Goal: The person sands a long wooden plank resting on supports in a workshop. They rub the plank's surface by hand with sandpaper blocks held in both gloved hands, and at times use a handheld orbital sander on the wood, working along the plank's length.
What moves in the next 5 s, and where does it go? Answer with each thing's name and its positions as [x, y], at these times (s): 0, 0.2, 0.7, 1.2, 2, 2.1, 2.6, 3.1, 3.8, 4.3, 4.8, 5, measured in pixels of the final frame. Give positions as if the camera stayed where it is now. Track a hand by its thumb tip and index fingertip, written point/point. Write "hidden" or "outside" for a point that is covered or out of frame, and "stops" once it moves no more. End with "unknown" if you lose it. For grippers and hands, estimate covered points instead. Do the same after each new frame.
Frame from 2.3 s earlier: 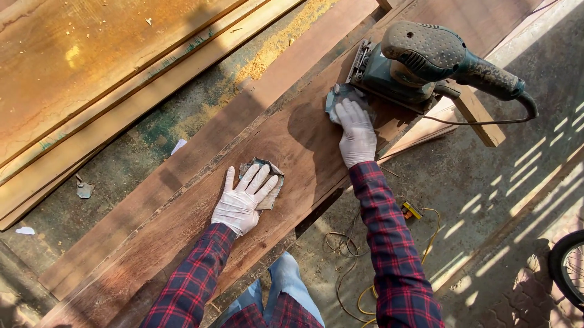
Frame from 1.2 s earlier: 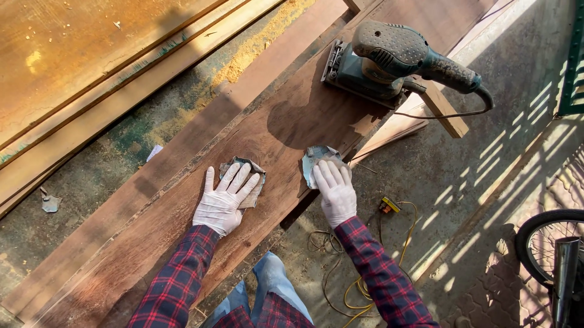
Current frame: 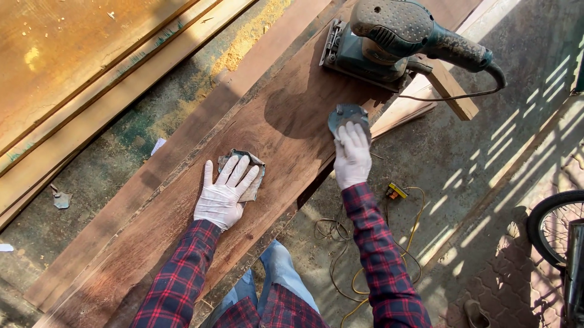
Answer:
grey-brown folded sandpaper: [242, 174] [242, 175] [239, 177] [239, 177] [246, 173] [239, 191] [157, 242] [154, 246] [155, 246] [156, 246] [199, 235] [203, 233]
blue-grey worn sandpaper: [349, 124] [303, 174] [317, 156] [318, 104] [310, 156] [320, 148] [248, 200] [244, 212] [209, 225] [183, 218] [191, 189] [244, 129]
left hand: [240, 199]/[255, 168] [241, 198]/[256, 168] [234, 200]/[254, 168] [237, 202]/[252, 170] [244, 197]/[256, 171] [231, 213]/[246, 188] [154, 267]/[169, 238] [150, 266]/[165, 240] [153, 268]/[166, 240] [154, 267]/[167, 239] [198, 256]/[205, 226] [205, 255]/[213, 225]
right hand: [337, 140]/[341, 127] [307, 184]/[302, 171] [323, 163]/[320, 153] [307, 125]/[302, 112] [305, 172]/[300, 162] [307, 162]/[307, 153] [245, 214]/[237, 205] [238, 228]/[227, 221] [214, 240]/[203, 228] [200, 226]/[180, 217] [200, 198]/[185, 191] [236, 150]/[225, 143]

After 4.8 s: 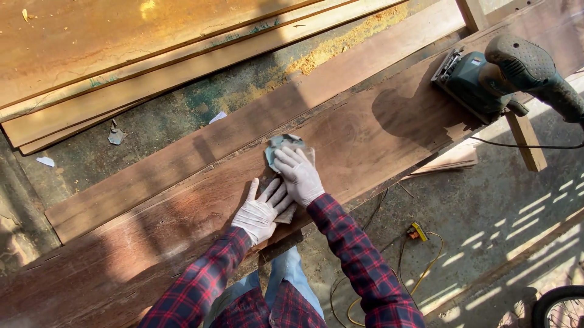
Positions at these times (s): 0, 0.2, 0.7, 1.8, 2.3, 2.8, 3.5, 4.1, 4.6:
grey-brown folded sandpaper: [279, 200] [285, 198] [286, 200] [282, 200] [307, 181] [292, 181] [313, 160] [360, 150] [382, 159]
blue-grey worn sandpaper: [288, 154] [360, 115] [369, 104] [365, 123] [426, 122] [422, 123] [422, 124] stops
left hand: [271, 219]/[288, 192] [280, 220]/[297, 193] [281, 224]/[298, 196] [280, 225]/[294, 195] [315, 204]/[323, 174] [297, 201]/[312, 173] [318, 182]/[332, 154] [356, 171]/[372, 145] [378, 182]/[394, 161]
right hand: [292, 165]/[284, 154] [343, 131]/[338, 122] [348, 122]/[347, 111] [347, 143]/[345, 129] [408, 132]/[411, 121] [403, 135]/[408, 121] [403, 136]/[409, 121] stops

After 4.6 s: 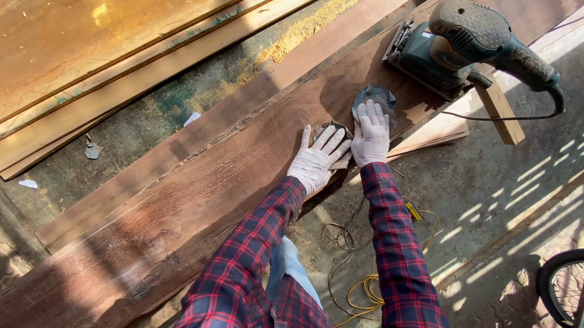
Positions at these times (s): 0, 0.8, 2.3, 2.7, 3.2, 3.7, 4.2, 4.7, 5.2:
grey-brown folded sandpaper: [332, 145] [251, 139] [245, 134] [243, 133] [241, 135] [241, 134] [213, 183] [212, 188] [217, 167]
blue-grey worn sandpaper: [374, 106] [383, 109] [325, 121] [382, 96] [361, 119] [382, 120] [340, 165] [310, 185] [276, 177]
left hand: [331, 170]/[345, 146] [256, 164]/[265, 134] [255, 155]/[264, 127] [253, 155]/[261, 127] [251, 154]/[260, 126] [250, 157]/[260, 129] [221, 198]/[234, 176] [219, 206]/[231, 182] [226, 187]/[235, 157]
right hand: [356, 120]/[360, 103] [357, 123]/[362, 111] [322, 135]/[323, 115] [360, 116]/[364, 100] [348, 135]/[354, 119] [361, 136]/[371, 123] [325, 179]/[331, 169] [302, 198]/[305, 187] [273, 189]/[273, 176]

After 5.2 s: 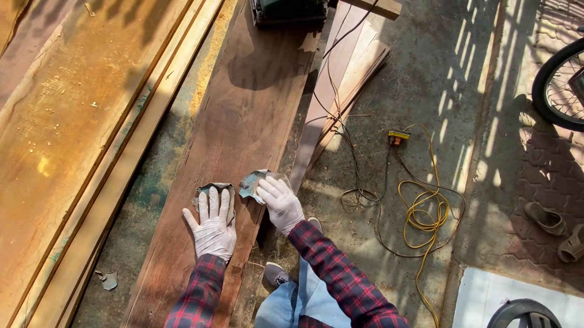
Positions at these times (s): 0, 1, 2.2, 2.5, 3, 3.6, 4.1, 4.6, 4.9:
grey-brown folded sandpaper: [215, 205] [238, 194] [242, 202] [242, 197] [236, 208] [178, 267] [182, 262] stops
blue-grey worn sandpaper: [263, 187] [307, 55] [226, 163] [252, 77] [273, 99] [220, 192] [198, 179] [192, 182] [237, 106]
left hand: [233, 217]/[225, 190] [251, 210]/[246, 180] [256, 218]/[249, 189] [255, 220]/[247, 189] [250, 227]/[241, 198] [193, 284]/[181, 257] [198, 281]/[183, 253] [198, 280]/[186, 251] [195, 278]/[185, 250]
right hand: [267, 198]/[259, 187] [306, 77]/[297, 63] [243, 163]/[222, 159] [252, 110]/[237, 100] [270, 120]/[260, 111] [232, 208]/[214, 200] [206, 195]/[192, 189] [203, 192]/[186, 185] [235, 134]/[221, 126]

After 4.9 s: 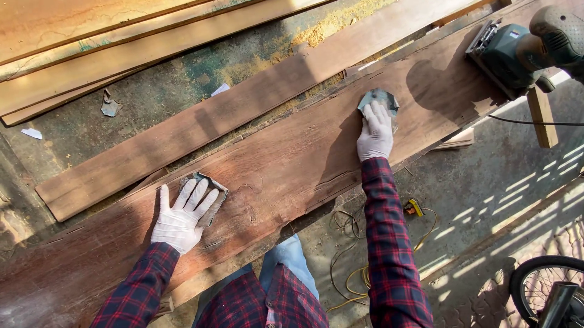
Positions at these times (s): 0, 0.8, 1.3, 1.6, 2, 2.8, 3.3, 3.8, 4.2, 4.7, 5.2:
grey-brown folded sandpaper: [205, 198] [212, 194] [215, 191] [213, 189] [215, 188] [216, 178] [215, 182] [210, 190] [138, 226] [122, 233] [123, 230]
blue-grey worn sandpaper: [379, 108] [263, 200] [263, 206] [335, 170] [313, 185] [261, 178] [257, 164] [253, 161] [314, 147] [254, 142] [260, 149]
left hand: [206, 223]/[215, 190] [216, 218]/[223, 188] [217, 215]/[226, 185] [218, 213]/[225, 181] [219, 210]/[226, 180] [221, 205]/[231, 174] [219, 208]/[227, 175] [212, 214]/[221, 184] [145, 247]/[154, 220] [128, 252]/[133, 225] [131, 249]/[135, 222]
right hand: [350, 125]/[348, 111] [271, 213]/[259, 196] [277, 218]/[265, 202] [322, 191]/[319, 176] [309, 202]/[304, 189] [274, 188]/[262, 173] [274, 175]/[260, 161] [260, 172]/[249, 160] [300, 155]/[298, 146] [236, 159]/[227, 147] [241, 169]/[235, 155]

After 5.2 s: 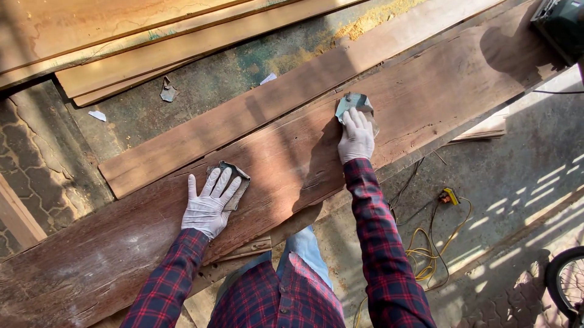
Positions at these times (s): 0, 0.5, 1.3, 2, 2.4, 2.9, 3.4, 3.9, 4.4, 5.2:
grey-brown folded sandpaper: [228, 185] [228, 184] [227, 184] [228, 183] [233, 185] [313, 190] [334, 184] [337, 178] [345, 169] [295, 152]
blue-grey worn sandpaper: [356, 112] [348, 118] [330, 173] [352, 179] [372, 166] [385, 152] stops
left hand: [234, 203]/[239, 178] [233, 201]/[238, 176] [233, 201]/[240, 175] [235, 200]/[241, 176] [246, 200]/[250, 175] [306, 202]/[328, 185] [326, 198]/[344, 179] [329, 193]/[347, 174] [337, 187]/[352, 168] [301, 171]/[310, 145]
right hand: [333, 132]/[330, 118] [330, 135]/[330, 121] [326, 189]/[319, 174] [347, 200]/[337, 182] [363, 184]/[356, 167] [378, 164]/[377, 150] [377, 165]/[377, 151] [376, 166]/[376, 151] stops

